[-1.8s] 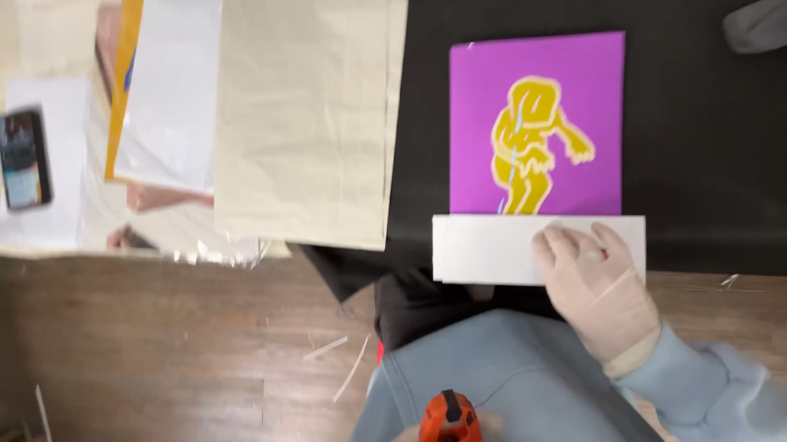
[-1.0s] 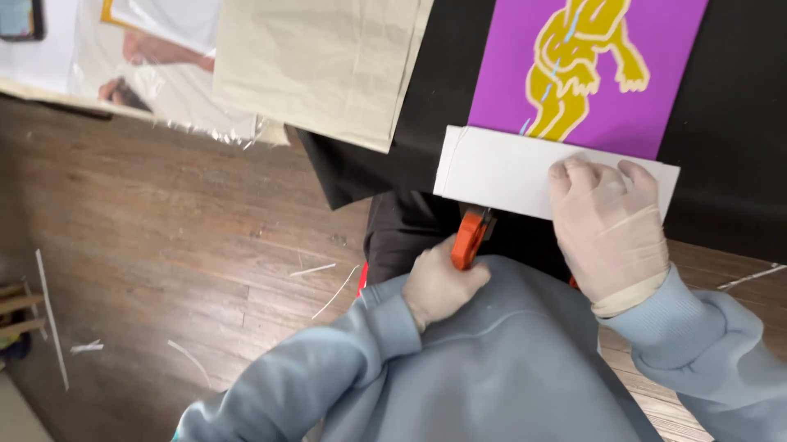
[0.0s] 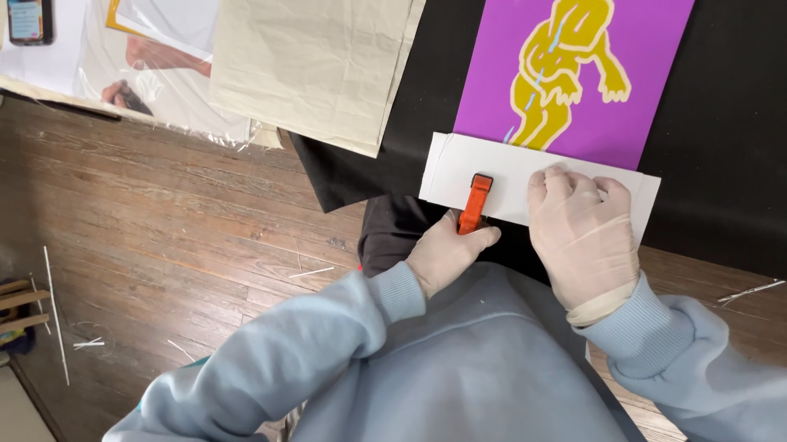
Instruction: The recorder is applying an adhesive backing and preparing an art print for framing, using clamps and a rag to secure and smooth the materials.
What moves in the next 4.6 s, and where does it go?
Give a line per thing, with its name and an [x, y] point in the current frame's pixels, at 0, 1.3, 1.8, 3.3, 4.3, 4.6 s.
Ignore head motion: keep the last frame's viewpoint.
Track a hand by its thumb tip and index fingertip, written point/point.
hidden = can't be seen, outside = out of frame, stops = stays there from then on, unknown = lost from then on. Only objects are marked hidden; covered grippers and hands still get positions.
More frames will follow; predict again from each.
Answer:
white cardboard strip: [536, 187] [536, 187] [536, 187] [501, 245] [511, 268] [513, 265]
orange spring clamp: [475, 205] [487, 243] stops
right hand: [565, 217]/[550, 170] [571, 165]/[585, 161] [572, 196]/[577, 171] [670, 181]/[645, 171] outside outside

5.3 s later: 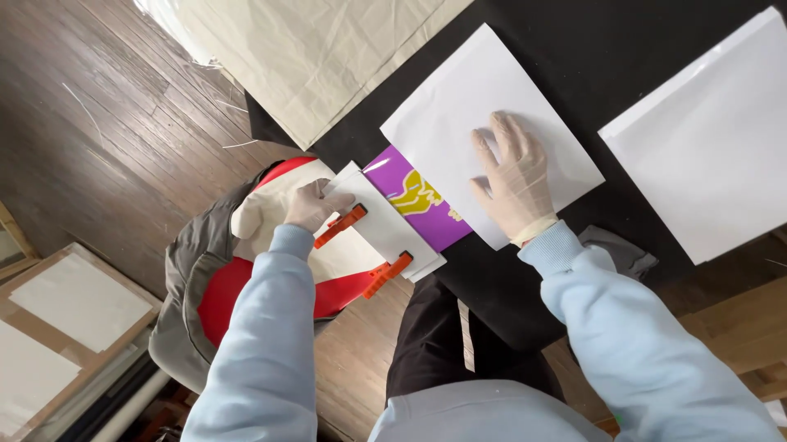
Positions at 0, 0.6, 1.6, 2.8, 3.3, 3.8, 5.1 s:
white cardboard strip: [385, 222] [382, 219] [364, 208] stops
grey rag: [617, 250] [617, 250] [617, 250] [471, 123] [468, 117] [520, 188] [508, 177]
left hand: [349, 199]/[338, 186] [352, 194]/[337, 181] [448, 174]/[457, 130] [447, 171]/[449, 138] [447, 184]/[447, 138] stops
right hand: [472, 178]/[474, 131] [467, 173]/[479, 119] [494, 190]/[510, 144] [476, 139]/[461, 119] [474, 132]/[459, 110] [529, 199]/[512, 183] [514, 190]/[499, 173]

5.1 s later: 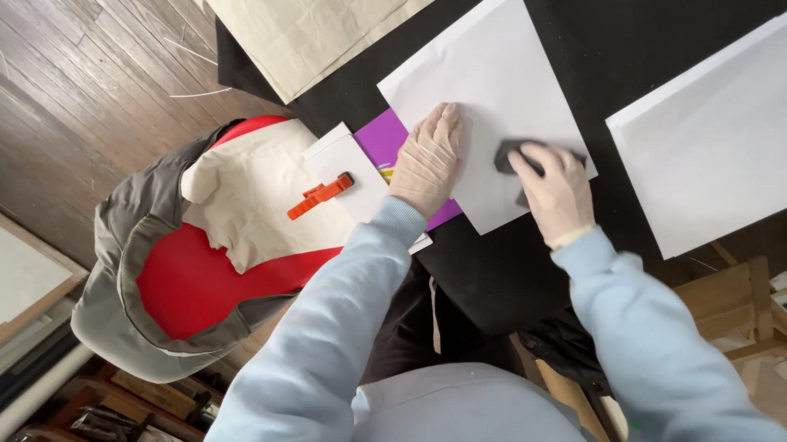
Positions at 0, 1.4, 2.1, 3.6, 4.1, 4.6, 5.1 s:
grey rag: [524, 160] [484, 87] [537, 187] [508, 148] [478, 83] [608, 243] [627, 222]
left hand: [453, 158]/[459, 116] [450, 148]/[456, 114] [454, 161]/[459, 112] [457, 161]/[462, 118] [458, 163]/[460, 119] [450, 159]/[461, 115] [450, 149]/[442, 121]
right hand: [524, 174]/[511, 155] [486, 103]/[473, 82] [546, 199]/[528, 183] [510, 165]/[498, 146] [480, 101]/[467, 79] [593, 247]/[597, 228] [519, 172]/[581, 118]

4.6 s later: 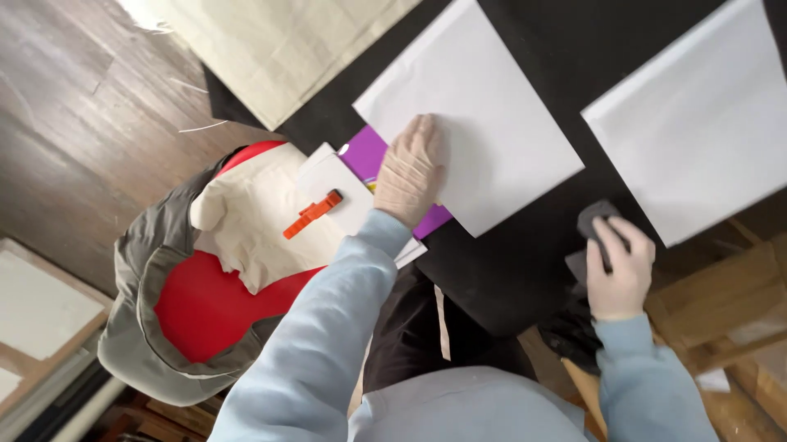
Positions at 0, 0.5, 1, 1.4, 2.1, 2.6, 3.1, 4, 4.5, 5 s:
purple art print with yellow figure: [366, 156] [366, 156] [366, 156] [366, 156] [366, 156] [366, 156] [420, 132] [421, 137] [424, 146] [424, 144]
white cardboard strip: [350, 200] [350, 200] [350, 200] [350, 200] [350, 200] [350, 200] [355, 175] [355, 165] [326, 156] [329, 153]
white glossy paper sheet: [467, 115] [457, 108] [485, 92] [696, 117] [620, 155] stops
grey rag: [595, 238] [611, 215] stops
left hand: [432, 167]/[437, 125] [432, 157]/[420, 131] [427, 166]/[427, 153] [427, 167]/[433, 142] [414, 165]/[423, 138] [417, 160]/[423, 131] [427, 173]/[440, 130] [426, 161]/[434, 130] [430, 110]/[419, 60] [438, 109]/[419, 49]
right hand: [584, 242]/[586, 222] [503, 174]/[557, 114] [549, 155]/[567, 130] [683, 188]/[695, 179] [454, 169]/[465, 125] [423, 172]/[435, 136] [496, 173]/[509, 164] [495, 157]/[511, 155] [489, 170]/[509, 170] [490, 167]/[506, 169]

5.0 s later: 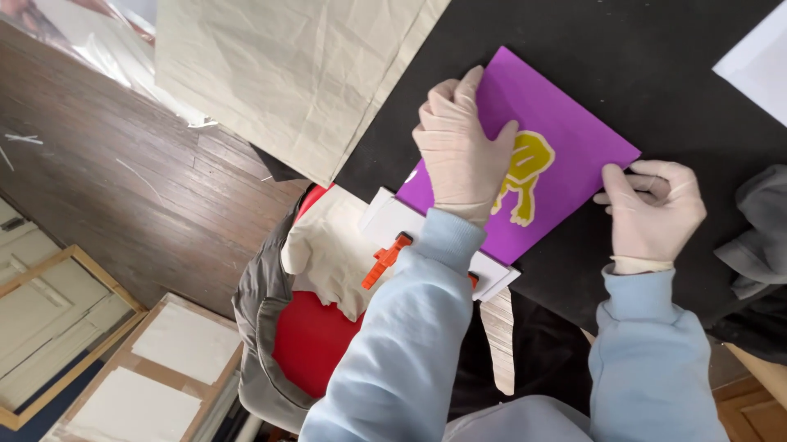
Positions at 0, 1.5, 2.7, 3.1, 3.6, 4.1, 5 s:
purple art print with yellow figure: [509, 167] [491, 161] stops
white cardboard strip: [403, 221] [422, 234] stops
left hand: [517, 125]/[473, 67] [517, 199]/[508, 149] [516, 198]/[509, 147] [513, 194]/[512, 144] [515, 196]/[515, 145] [515, 196]/[515, 143] [516, 192]/[517, 138]
right hand: [609, 167]/[634, 165] [588, 161]/[614, 139] [607, 158]/[619, 141] [613, 145]/[617, 144] [613, 141]/[617, 148] [623, 150]/[630, 143] [616, 143]/[624, 149]

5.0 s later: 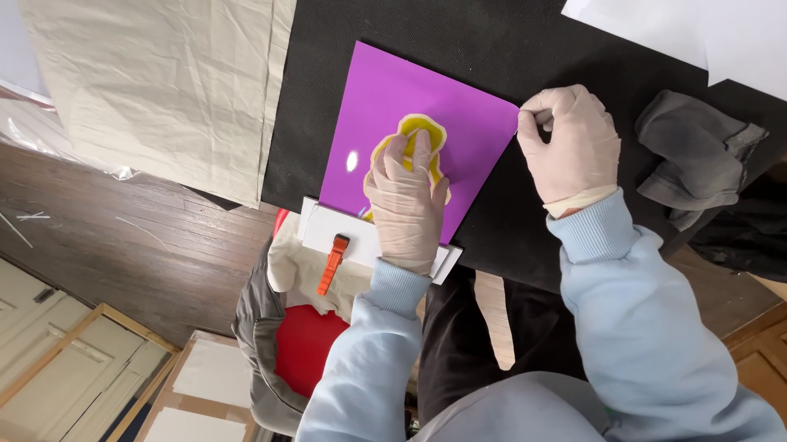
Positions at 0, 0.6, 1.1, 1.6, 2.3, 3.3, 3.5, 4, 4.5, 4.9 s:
purple art print with yellow figure: [409, 152] [409, 152] [409, 152] [409, 152] [409, 152] [409, 152] [409, 152] [409, 152] [451, 151] [446, 157]
white cardboard strip: [365, 239] [365, 239] [365, 239] [365, 239] [365, 239] [365, 239] [365, 239] [365, 239] [417, 251] [398, 253]
left hand: [443, 180]/[420, 130] [437, 172]/[463, 119] [522, 133]/[555, 96] [549, 117]/[566, 99] [560, 114]/[563, 100] [492, 175]/[508, 137] [485, 176]/[500, 137] [418, 128]/[409, 99] [401, 111]/[371, 70] [383, 312]/[378, 313]
right hand: [521, 114]/[530, 118] [522, 127]/[540, 113] [537, 130]/[557, 115] [533, 144]/[553, 141] [535, 146]/[554, 145] [534, 154]/[545, 119] [529, 155]/[537, 117] [517, 161]/[530, 149] [522, 157]/[522, 149] [505, 179]/[515, 157]

